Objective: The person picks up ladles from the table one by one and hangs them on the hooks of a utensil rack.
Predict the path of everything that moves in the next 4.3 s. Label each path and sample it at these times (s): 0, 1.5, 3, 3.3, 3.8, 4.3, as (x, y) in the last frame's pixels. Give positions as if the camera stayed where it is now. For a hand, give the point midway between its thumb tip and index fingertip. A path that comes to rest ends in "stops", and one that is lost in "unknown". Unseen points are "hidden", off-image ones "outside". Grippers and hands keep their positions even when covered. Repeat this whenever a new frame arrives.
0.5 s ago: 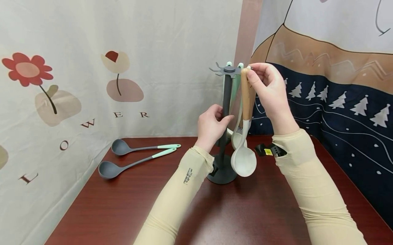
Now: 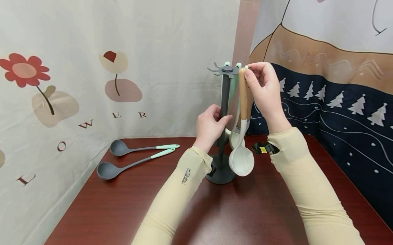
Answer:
left hand: (222, 115) (209, 126) (172, 144) unknown

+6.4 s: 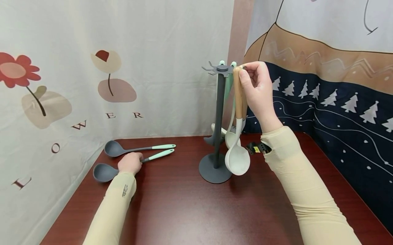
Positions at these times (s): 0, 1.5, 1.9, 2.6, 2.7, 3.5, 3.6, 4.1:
grey spoon-shaped ladle with long mint handle: (139, 163) (166, 146) (169, 142) (176, 125) (177, 122) (187, 112) (188, 111) (195, 111)
left hand: (136, 163) (162, 148) (165, 142) (172, 127) (174, 124) (184, 113) (185, 112) (192, 112)

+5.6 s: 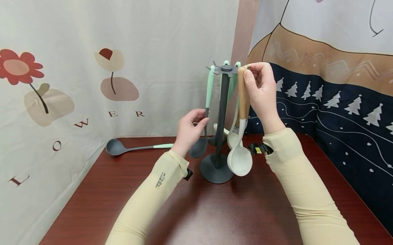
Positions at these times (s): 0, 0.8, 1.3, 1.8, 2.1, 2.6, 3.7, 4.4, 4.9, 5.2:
left hand: (203, 116) (202, 115) (195, 119) (192, 124) (190, 126) (185, 132) unknown

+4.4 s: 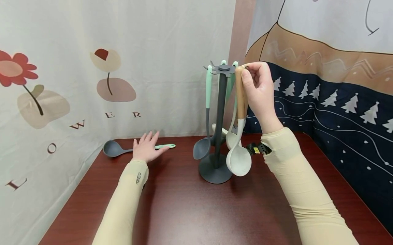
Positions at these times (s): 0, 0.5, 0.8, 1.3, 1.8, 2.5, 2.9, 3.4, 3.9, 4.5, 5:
grey round ladle with mint handle: (139, 148) (139, 148) (139, 148) (139, 148) (139, 148) (140, 152) (140, 151) (146, 148) (155, 145) (167, 138) (174, 138)
left hand: (157, 139) (156, 143) (154, 145) (153, 149) (152, 149) (150, 153) (150, 152) (156, 146) (164, 141) (170, 133) (172, 130)

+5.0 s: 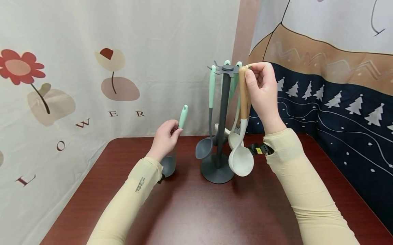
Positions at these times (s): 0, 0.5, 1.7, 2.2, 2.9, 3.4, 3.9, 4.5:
grey round ladle with mint handle: (177, 137) (181, 135) (198, 125) (206, 123) (211, 121) (215, 124) (216, 124) hidden
left hand: (176, 130) (178, 125) (194, 112) (203, 109) (208, 107) (212, 109) (213, 108) unknown

